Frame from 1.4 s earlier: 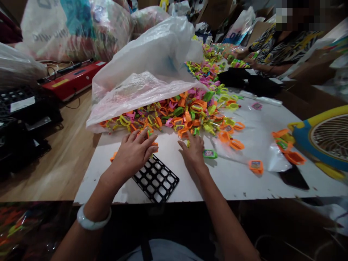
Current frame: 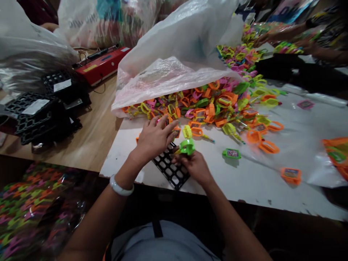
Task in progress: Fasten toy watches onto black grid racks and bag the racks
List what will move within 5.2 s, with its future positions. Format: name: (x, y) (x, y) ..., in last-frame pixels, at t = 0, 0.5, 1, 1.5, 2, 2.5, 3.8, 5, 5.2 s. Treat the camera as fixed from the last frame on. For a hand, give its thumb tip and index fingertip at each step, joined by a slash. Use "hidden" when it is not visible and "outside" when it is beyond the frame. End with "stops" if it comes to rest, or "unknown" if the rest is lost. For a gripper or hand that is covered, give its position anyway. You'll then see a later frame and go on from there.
black grid rack: (169, 164) (171, 155) (173, 163) (169, 168) (172, 159) (171, 158) (158, 161) (156, 161) (155, 162)
orange toy watch: (176, 132) (176, 132) (176, 132) (176, 132) (176, 132) (176, 132) (167, 139) hidden hidden
green toy watch: (187, 147) (158, 158) stops
orange toy watch: (196, 132) (196, 132) (196, 132) (176, 150) (168, 151) (166, 158) (142, 146) stops
left hand: (177, 133)/(178, 121) (176, 131)/(176, 120) (169, 125)/(172, 116) (159, 167)/(155, 162) (158, 163)/(160, 159) (157, 164)/(159, 161) (148, 155)/(148, 154) (142, 157)/(144, 156) (139, 158)/(141, 157)
right hand: (174, 152)/(175, 150) (159, 162)/(158, 155) (204, 139)/(203, 136) (166, 157)/(168, 155) (165, 157)/(161, 154) (163, 157)/(162, 155) (156, 149)/(158, 150) (174, 124)/(176, 121) (182, 121)/(181, 120)

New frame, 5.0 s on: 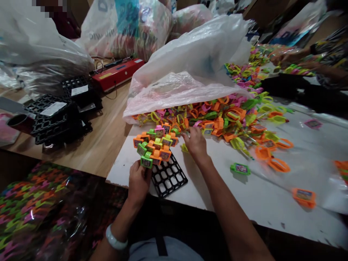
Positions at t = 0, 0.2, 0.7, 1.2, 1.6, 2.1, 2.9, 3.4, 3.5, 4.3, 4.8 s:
black grid rack: (164, 171) (164, 172) (165, 173) (163, 175) (163, 171) (161, 168) (160, 168) (159, 172) (159, 171) (158, 164) (161, 160)
yellow toy watch: (184, 123) (181, 121) (180, 147) (173, 153) hidden hidden hidden hidden hidden hidden hidden
orange toy watch: hidden hidden hidden hidden hidden (198, 126) (176, 138) (170, 147) (170, 147) (165, 142) (165, 142)
orange toy watch: hidden hidden hidden hidden hidden (181, 136) (181, 136) (181, 136) (181, 136) (175, 149) (155, 162)
left hand: (150, 166)/(152, 164) (148, 167)/(149, 165) (169, 150)/(169, 135) (179, 148)/(176, 130) (172, 145)/(171, 131) (168, 141)/(167, 128) (168, 141)/(167, 128) (167, 141)/(166, 129) (166, 141)/(166, 129) (163, 137)/(163, 125) (162, 139)/(163, 127)
right hand: (184, 134)/(185, 132) (191, 132)/(190, 131) (166, 156)/(166, 155) (168, 158)/(163, 154) (181, 130)/(179, 129) (183, 135)/(190, 136) (166, 149)/(167, 145) (166, 151)/(162, 148) (166, 152)/(161, 149) (166, 158)/(167, 154) (152, 167)/(149, 164)

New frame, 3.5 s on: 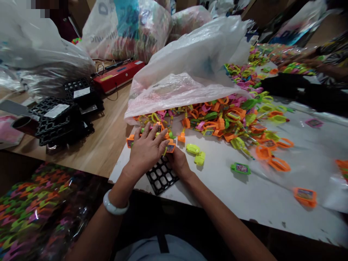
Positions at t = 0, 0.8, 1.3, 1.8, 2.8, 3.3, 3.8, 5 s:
black grid rack: (160, 171) (159, 164) (162, 159) (162, 164) (158, 165) (157, 164) (154, 166) (151, 172)
orange toy watch: (170, 147) (165, 142) stops
orange toy watch: (182, 136) (176, 149) (156, 162) (149, 167) hidden hidden hidden hidden
orange toy watch: (185, 123) (185, 123) (185, 123) (184, 129) (178, 148) (153, 162) hidden hidden
orange toy watch: hidden hidden hidden hidden hidden hidden (161, 124) (166, 154)
left hand: (167, 141)/(166, 130) (163, 138)/(164, 126) (162, 139)/(163, 128) (162, 143)/(162, 129) (159, 141)/(160, 130) (163, 144)/(161, 130) (156, 147)/(156, 133) (155, 145)/(156, 132)
right hand: (167, 152)/(162, 149) (167, 158)/(168, 154) (153, 167)/(150, 164) (183, 139)/(175, 135) (172, 158)/(171, 154) (154, 166)/(150, 162) (168, 135)/(163, 130) (152, 162)/(152, 158)

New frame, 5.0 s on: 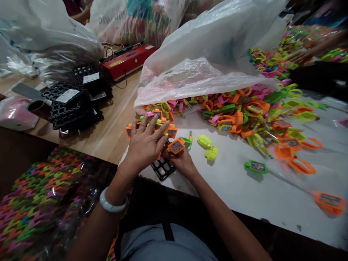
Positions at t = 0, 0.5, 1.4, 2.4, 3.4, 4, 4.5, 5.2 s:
orange toy watch: (176, 146) (163, 151) hidden hidden hidden hidden hidden hidden
orange toy watch: hidden hidden (182, 118) (180, 137) hidden hidden hidden hidden
yellow toy watch: hidden hidden (172, 117) (172, 117) (172, 117) (168, 118) (176, 128) (170, 139)
left hand: (167, 136)/(168, 122) (169, 137)/(167, 122) (162, 136)/(161, 123) (162, 136)/(160, 123) (171, 137)/(174, 124) (167, 135)/(169, 121) (167, 135)/(169, 122) (170, 137)/(171, 127)
right hand: (161, 154)/(161, 149) (165, 155)/(159, 151) (174, 131)/(176, 128) (163, 148)/(164, 147) (179, 130)/(172, 128) (164, 129)/(161, 127) (168, 142)/(169, 138) (173, 140)/(167, 138)

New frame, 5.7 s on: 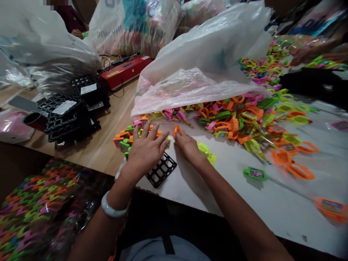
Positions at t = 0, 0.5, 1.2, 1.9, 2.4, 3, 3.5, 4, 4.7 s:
orange toy watch: (177, 132) (165, 165) (146, 172) (150, 171) stops
green toy watch: (190, 152) (190, 152) (190, 152) (185, 139) (187, 157) (189, 180) (190, 176) (194, 178) (191, 177)
left hand: (168, 141)/(168, 131) (165, 146)/(165, 132) (164, 145)/(165, 133) (185, 164)/(191, 155) (188, 156)/(180, 146) (203, 180)/(197, 183) (199, 180)/(194, 181) (197, 184)/(195, 186) (194, 183)/(193, 184)
right hand: (175, 140)/(173, 135) (161, 172)/(160, 169) (148, 172)/(145, 171) (196, 141)/(194, 142) (199, 165)/(196, 165) (206, 177)/(199, 174) (200, 177)/(196, 177) (209, 177)/(204, 174) (205, 178)/(201, 173)

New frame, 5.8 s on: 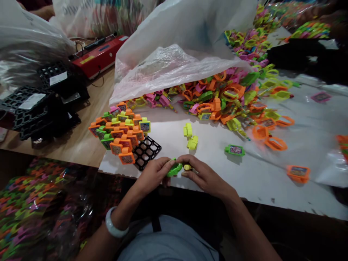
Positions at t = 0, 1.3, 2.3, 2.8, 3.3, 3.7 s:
black grid rack: (141, 149) (141, 149) (141, 149) (134, 156) (139, 151) (143, 152)
green toy watch: (175, 170) (171, 168) (168, 152) (152, 147) (142, 152) (143, 152)
left hand: (178, 161)/(175, 172) (173, 159)/(169, 173) (151, 163)/(156, 179) (121, 154)/(125, 145) (124, 147)/(126, 131) (143, 132)/(138, 116)
right hand: (182, 171)/(176, 163) (182, 165)/(176, 162) (173, 159)/(171, 157) (141, 156)/(142, 154) (142, 158)/(134, 151) (142, 157)/(137, 157)

